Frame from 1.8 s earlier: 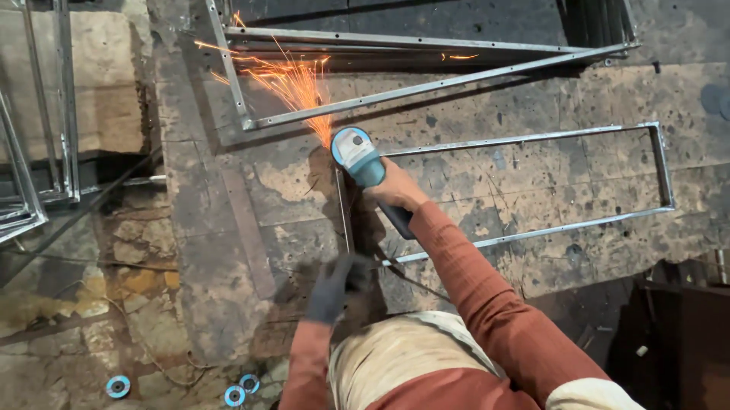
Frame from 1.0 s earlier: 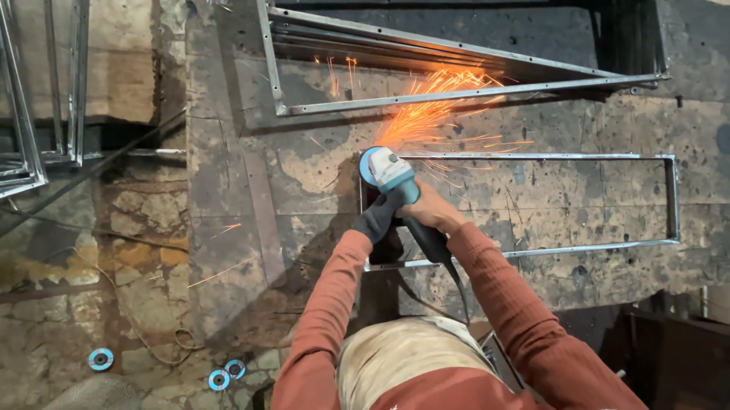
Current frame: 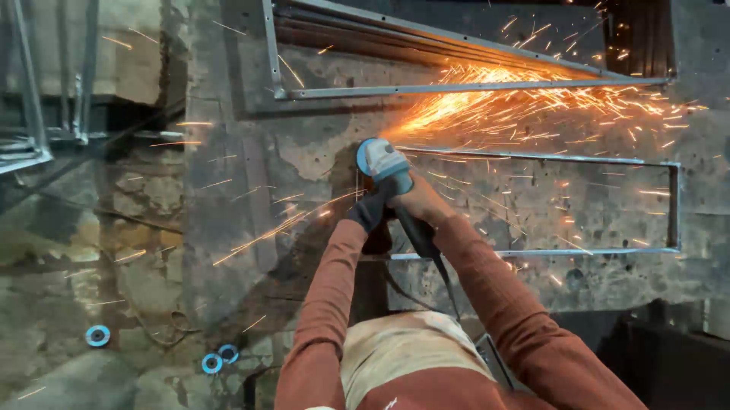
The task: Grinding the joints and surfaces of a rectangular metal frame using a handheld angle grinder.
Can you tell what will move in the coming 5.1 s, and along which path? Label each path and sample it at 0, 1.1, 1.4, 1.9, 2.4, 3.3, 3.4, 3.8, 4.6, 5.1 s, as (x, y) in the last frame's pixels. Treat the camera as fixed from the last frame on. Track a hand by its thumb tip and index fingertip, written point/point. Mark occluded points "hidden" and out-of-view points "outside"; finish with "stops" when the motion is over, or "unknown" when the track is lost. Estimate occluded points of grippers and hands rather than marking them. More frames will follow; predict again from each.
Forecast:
blue and black angle grinder: (395, 180) (412, 190) (414, 192) (414, 202) (416, 199) (417, 200) (414, 199) (414, 191) (411, 188) (408, 180)
left hand: (399, 194)/(400, 183) (404, 198)/(413, 198) (405, 194)/(416, 206) (408, 189)/(421, 200) (405, 195)/(419, 194) (405, 199)/(415, 185) (408, 201)/(416, 185) (412, 213)/(417, 193) (409, 189)/(412, 205) (399, 185)/(408, 179)
right hand: (390, 206)/(390, 184) (405, 212)/(412, 187) (405, 213)/(413, 188) (406, 216)/(411, 191) (408, 217)/(414, 195) (407, 219)/(411, 198) (407, 219)/(411, 198) (408, 216)/(409, 196) (402, 213)/(405, 187) (399, 205)/(405, 181)

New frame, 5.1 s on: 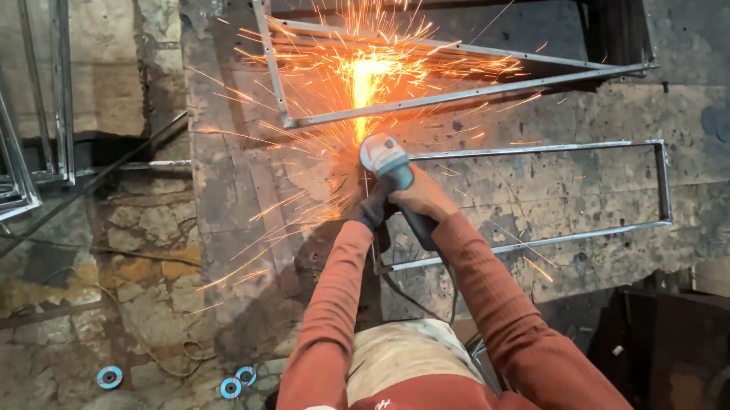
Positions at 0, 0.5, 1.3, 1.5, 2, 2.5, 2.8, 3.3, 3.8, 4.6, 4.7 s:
blue and black angle grinder: (397, 175) (397, 175) (394, 170) (387, 170) (388, 172) (396, 260) (402, 268) (346, 179) (342, 185) (444, 330) (447, 333)
rectangular metal frame: (522, 197) (522, 197) (522, 197) (522, 197) (522, 197) (522, 197) (522, 197) (522, 197) (522, 197) (557, 203) (559, 203)
left hand: (389, 182)/(396, 175) (391, 173)/(406, 175) (391, 173)/(393, 167) (382, 172)/(389, 168) (392, 180)/(389, 175) (399, 263)/(401, 255) (405, 279)/(407, 279) (346, 180)/(352, 180) (342, 182)/(344, 177) (327, 219)/(352, 209) (333, 216)/(350, 207)
right hand: (390, 199)/(394, 176) (389, 193)/(398, 169) (389, 194)/(395, 159) (387, 192)/(397, 159) (390, 198)/(392, 164) (402, 284)/(392, 245) (400, 296)/(394, 258) (346, 196)/(342, 182) (341, 202)/(339, 184) (428, 333)/(432, 329) (429, 335)/(433, 330)

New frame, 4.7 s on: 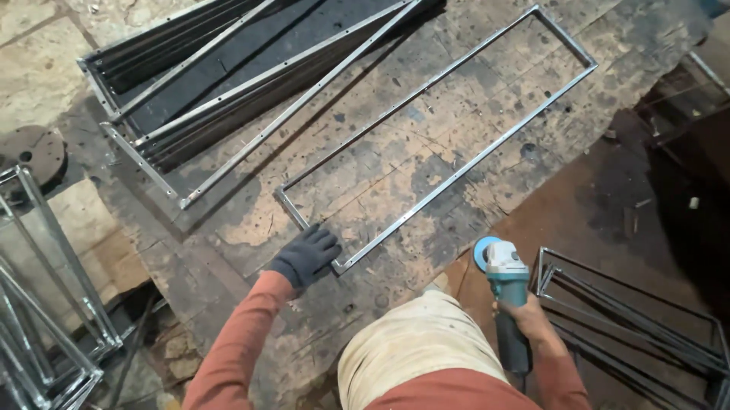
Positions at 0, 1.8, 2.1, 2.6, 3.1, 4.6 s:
blue and black angle grinder: (510, 289) (514, 304) (513, 304) (509, 309) (513, 313) (432, 285)
rectangular metal frame: (440, 140) hidden (440, 165) (442, 164) (447, 164) (465, 226)
right hand: (494, 302)/(497, 294) (503, 313)/(509, 315) (502, 313)/(501, 315) (498, 319)/(498, 320) (502, 319)/(502, 320) (440, 306)/(425, 272)

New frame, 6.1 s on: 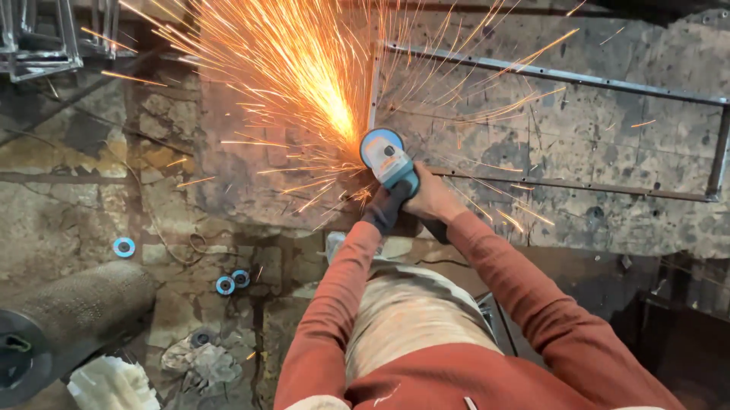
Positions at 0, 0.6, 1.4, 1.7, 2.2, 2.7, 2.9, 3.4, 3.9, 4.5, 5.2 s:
blue and black angle grinder: (400, 179) (405, 169) (409, 171) (411, 163) (407, 166) (414, 173) (412, 171) (414, 165) (418, 173) (434, 171) (436, 198)
left hand: (405, 181)/(410, 171) (409, 177)/(416, 168) (417, 178)/(417, 161) (419, 175)/(420, 164) (418, 171)/(422, 162) (423, 181)/(424, 162) (422, 180)/(419, 161) (425, 178)/(426, 164) (429, 179)/(429, 163) (438, 174)/(446, 173) (446, 202)/(443, 190)
right hand: (400, 201)/(411, 165) (403, 194)/(416, 159) (413, 191)/(423, 157) (415, 191)/(426, 151) (414, 195)/(421, 163) (415, 192)/(421, 154) (417, 195)/(425, 162) (417, 193)/(426, 161) (416, 194)/(429, 160) (428, 196)/(437, 164) (433, 225)/(430, 188)

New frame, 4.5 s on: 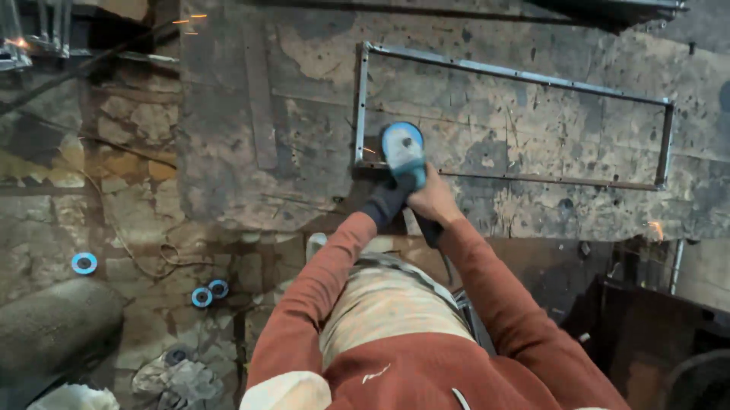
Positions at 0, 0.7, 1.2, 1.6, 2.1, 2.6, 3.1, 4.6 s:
blue and black angle grinder: (409, 173) (411, 199) (415, 200) (412, 195) (422, 201) (417, 196) (417, 184) (418, 194)
left hand: (410, 177)/(415, 178) (420, 204)/(415, 193) (421, 202)/(417, 192) (420, 202)/(419, 196) (428, 201)/(431, 205) (421, 198)/(422, 201) (420, 188)/(425, 189) (420, 196)/(422, 188)
right hand: (404, 195)/(417, 166) (408, 223)/(409, 188) (411, 222)/(405, 193) (408, 222)/(404, 193) (419, 223)/(413, 198) (412, 220)/(410, 194) (410, 210)/(408, 190) (416, 221)/(414, 193)

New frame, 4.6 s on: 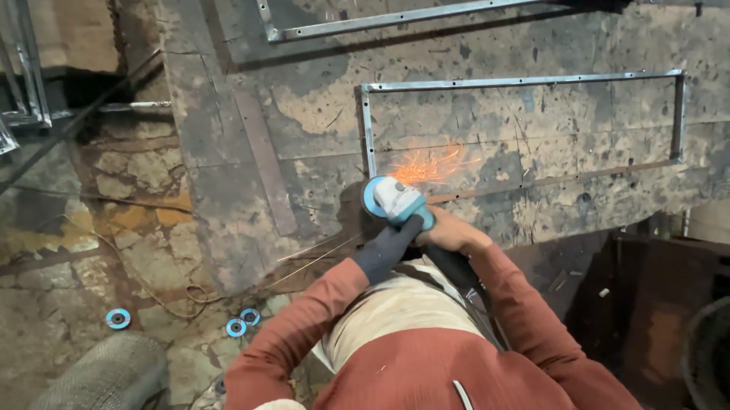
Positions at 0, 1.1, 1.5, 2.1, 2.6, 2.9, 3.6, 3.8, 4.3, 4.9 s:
blue and black angle grinder: (415, 215) (414, 171) (417, 177) (421, 150) (420, 144) (420, 141) (420, 139) (423, 141) (425, 134) (425, 146)
left hand: (417, 219)/(418, 208) (413, 172)/(418, 165) (420, 185)/(427, 184) (416, 148)/(431, 149) (414, 142)/(424, 144) (414, 146)/(417, 149) (416, 142)/(420, 139) (422, 142)/(425, 140) stops
right hand: (417, 242)/(411, 214) (418, 196)/(414, 184) (415, 203)/(412, 186) (412, 176)/(413, 158) (413, 167)/(409, 146) (416, 165)/(414, 141) (416, 164)/(414, 139) (415, 164)/(412, 147) (420, 159)/(420, 140) (421, 166)/(423, 147)

